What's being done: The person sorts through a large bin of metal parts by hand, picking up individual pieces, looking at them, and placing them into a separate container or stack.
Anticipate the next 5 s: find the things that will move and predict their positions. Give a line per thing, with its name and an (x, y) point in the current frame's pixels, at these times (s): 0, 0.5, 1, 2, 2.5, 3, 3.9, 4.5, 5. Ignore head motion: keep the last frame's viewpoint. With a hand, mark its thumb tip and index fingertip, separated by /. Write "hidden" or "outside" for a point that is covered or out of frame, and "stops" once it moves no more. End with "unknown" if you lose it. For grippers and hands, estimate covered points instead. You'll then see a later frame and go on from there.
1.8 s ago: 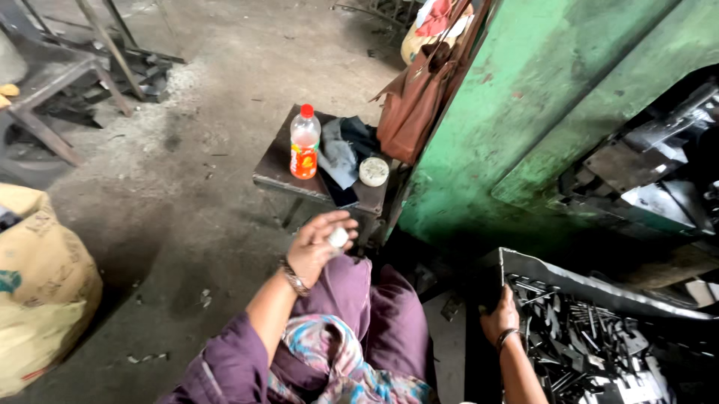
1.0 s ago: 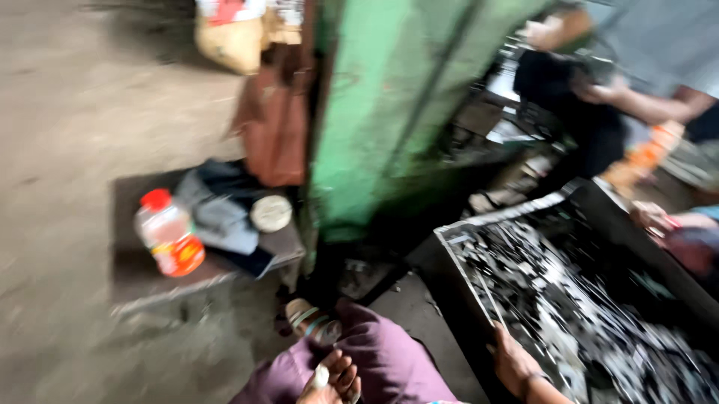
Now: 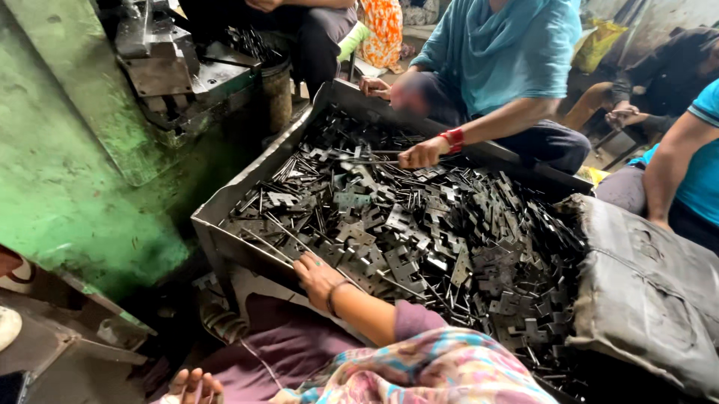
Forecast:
steel hinge leaf: hidden hidden hidden hidden (357, 223) (288, 291) (516, 245) (640, 255) (640, 255)
steel hinge leaf: hidden hidden hidden hidden hidden (462, 271) (520, 257) (649, 261) (649, 261)
left hand: (189, 346)/(210, 335) (254, 323)/(248, 309) (390, 287)/(409, 267) (395, 256)/(398, 250) (350, 243)/(346, 226) (310, 273)/(313, 259) (431, 294)/(419, 257) (387, 275)/(382, 268) (421, 244)/(417, 242)
right hand: (306, 283)/(292, 264) (435, 333)/(422, 314) (497, 253)/(506, 231) (466, 282)/(483, 244) (440, 291)/(430, 268) (466, 279)/(471, 260) (525, 273)/(518, 260) (521, 269)/(504, 252) (485, 270)/(482, 260)

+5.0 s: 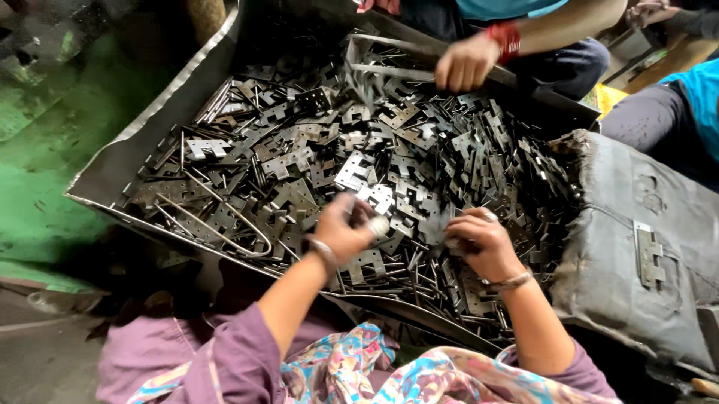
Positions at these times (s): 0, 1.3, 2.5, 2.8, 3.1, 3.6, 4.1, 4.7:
steel hinge leaf: (357, 213) (352, 271) (689, 280) (689, 280) (689, 280) hidden hidden hidden
steel hinge leaf: (440, 228) (366, 282) (700, 285) (700, 285) (700, 285) hidden hidden hidden
steel hinge leaf: hidden hidden hidden hidden (359, 198) (331, 243) (349, 240) (370, 266)
steel hinge leaf: hidden hidden hidden hidden (442, 229) (456, 231) (453, 238) (381, 279)
left hand: (372, 216)/(369, 212) (347, 248)/(368, 244) (308, 214)/(317, 209) (319, 227)/(316, 220) (333, 183)/(337, 177) (317, 207)/(325, 181) (352, 267)/(363, 241) (365, 254)/(371, 239)
right hand: (451, 244)/(449, 233) (394, 305)/(376, 271) (526, 235)/(528, 218) (432, 244)/(436, 229) (435, 239)/(444, 232) (454, 259)/(462, 233) (456, 248)/(452, 238) (391, 291)/(388, 266)

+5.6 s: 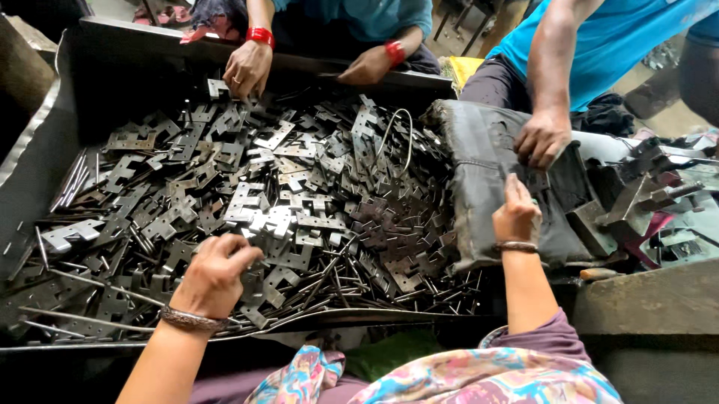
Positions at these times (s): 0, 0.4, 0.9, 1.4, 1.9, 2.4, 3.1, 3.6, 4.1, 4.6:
steel hinge leaf: (454, 226) (517, 199) (517, 199) (517, 199) (517, 199) (517, 199) (517, 199) hidden hidden hidden
steel hinge leaf: (464, 230) (526, 201) (526, 201) (526, 201) (526, 201) (526, 201) (526, 201) hidden hidden hidden
steel hinge leaf: (252, 275) (174, 272) (343, 281) (266, 270) (286, 298) (331, 244) (463, 181) (493, 190) (524, 199) hidden
steel hinge leaf: hidden hidden (389, 223) (408, 216) (298, 292) (341, 241) (476, 180) (505, 190) (536, 200) hidden
steel hinge leaf: hidden hidden hidden hidden hidden hidden hidden hidden (293, 289) (332, 271)
left hand: (234, 264)/(255, 255) (124, 262)/(145, 233) (331, 281)/(335, 259) (272, 250)/(276, 242) (286, 282)/(295, 267) (336, 288)/(293, 241) (191, 251)/(181, 241) (256, 297)/(269, 273) (280, 302)/(283, 298) (317, 270)/(317, 271)
right hand: (510, 201)/(509, 174) (420, 224)/(420, 204) (411, 228)/(407, 219) (423, 201)/(415, 194) (329, 311)/(313, 311) (364, 266)/(356, 235) (467, 209)/(477, 180) (521, 200)/(528, 169) (393, 271)/(382, 233) (390, 264)/(387, 229)

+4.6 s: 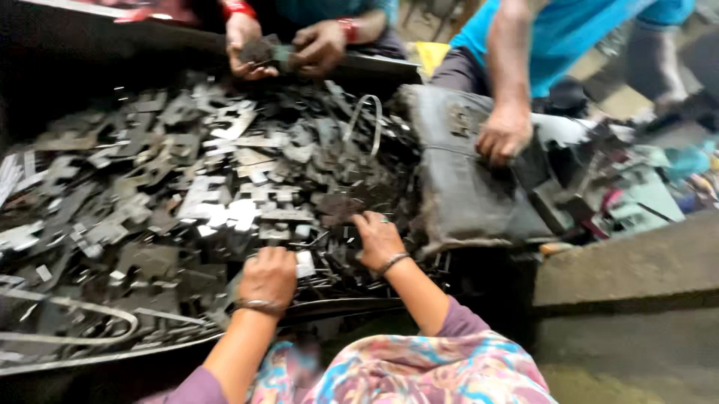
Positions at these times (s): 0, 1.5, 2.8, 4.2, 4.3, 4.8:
steel hinge leaf: (303, 264) (466, 146) hidden hidden hidden hidden
steel hinge leaf: (346, 206) (474, 144) hidden hidden hidden hidden
steel hinge leaf: hidden (250, 270) (284, 277) (401, 164) (468, 167) (485, 178)
steel hinge leaf: hidden hidden (360, 217) (410, 169) (478, 166) (496, 178)
left hand: (287, 264)/(287, 265) (225, 284)/(218, 250) (277, 280)/(274, 274) (238, 283)/(243, 247) (238, 277)/(244, 249) (187, 233)/(179, 223)
right hand: (362, 252)/(356, 217) (471, 170)/(479, 141) (388, 211)/(378, 200) (423, 188)/(412, 169) (475, 169)/(482, 144) (376, 231)/(371, 203)

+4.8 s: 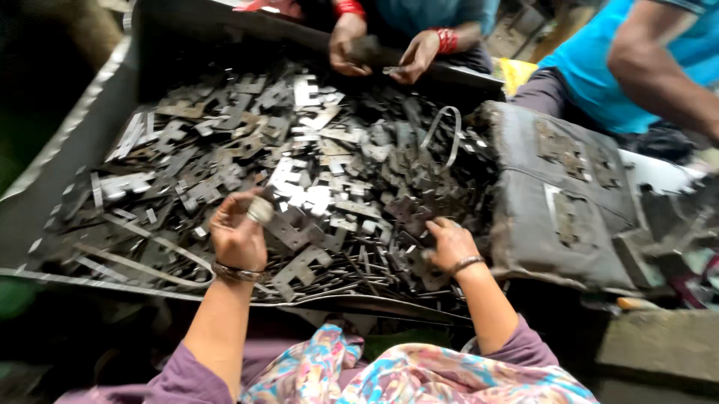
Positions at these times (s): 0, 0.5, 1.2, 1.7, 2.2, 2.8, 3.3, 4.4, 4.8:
steel hinge leaf: hidden (297, 254) (308, 267) (456, 189) (503, 203) (561, 219) stops
steel hinge leaf: hidden (446, 234) (336, 248) (469, 191) (515, 205) (571, 222) stops
steel hinge leaf: hidden hidden hidden hidden hidden (331, 253) (352, 262) (345, 264) (416, 229)
steel hinge leaf: hidden hidden hidden hidden hidden (414, 219) (436, 229) (356, 274) (427, 235)
left hand: (267, 207)/(262, 197) (287, 251)/(282, 246) (305, 246)/(319, 231) (355, 251)/(335, 221) (355, 244)/(345, 239) (318, 260)/(319, 255) (344, 258)/(345, 254) (346, 248)/(353, 240) (367, 272)/(357, 232)
right hand: (431, 247)/(431, 218) (449, 254)/(443, 233) (343, 250)/(339, 219) (470, 218)/(475, 196) (546, 217)/(551, 195) (418, 226)/(417, 214) (456, 221)/(458, 211) (361, 298)/(353, 265) (433, 246)/(419, 224)

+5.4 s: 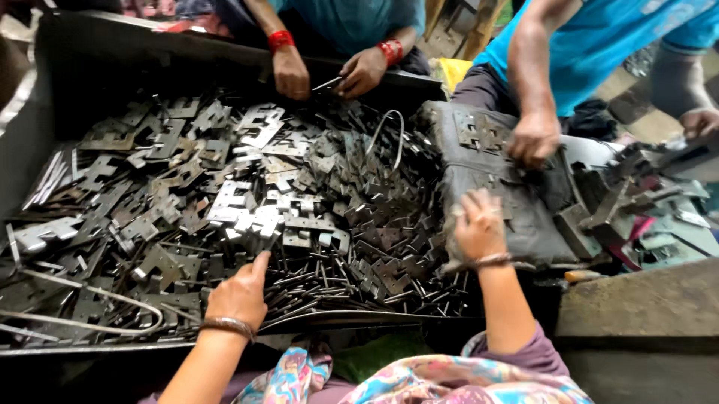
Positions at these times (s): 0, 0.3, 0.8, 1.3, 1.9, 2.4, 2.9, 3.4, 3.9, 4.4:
U-shaped metal tongs: (84, 305) (84, 305) (84, 305) (84, 305) (84, 305) (84, 305) (51, 314) (58, 289) (65, 265) (319, 259)
steel hinge leaf: (477, 196) (498, 201) stops
steel hinge leaf: (494, 199) (509, 203) stops
steel hinge leaf: hidden (250, 249) (183, 228) (285, 295) (205, 284) (274, 296) (355, 250) (400, 220) (534, 173) (532, 207)
steel hinge leaf: hidden (368, 224) (398, 236) (398, 241) (372, 261) (287, 299) (363, 243) (412, 218) (538, 176) (543, 209)
left hand: (251, 290)/(264, 254) (273, 280)/(274, 259) (189, 255)/(168, 249) (283, 294)/(280, 287) (248, 272)/(245, 254) (305, 280)/(305, 270) (152, 318)/(99, 328) (134, 292)/(114, 283) (155, 303)/(149, 292) (325, 335)/(333, 324)
right hand: (461, 211)/(462, 196) (376, 246)/(378, 218) (408, 232)/(401, 224) (407, 237)/(407, 231) (384, 254)/(375, 235) (315, 313)/(290, 296) (389, 250)/(378, 225) (419, 231)/(414, 202) (539, 202)/(545, 174) (369, 250)/(330, 252)

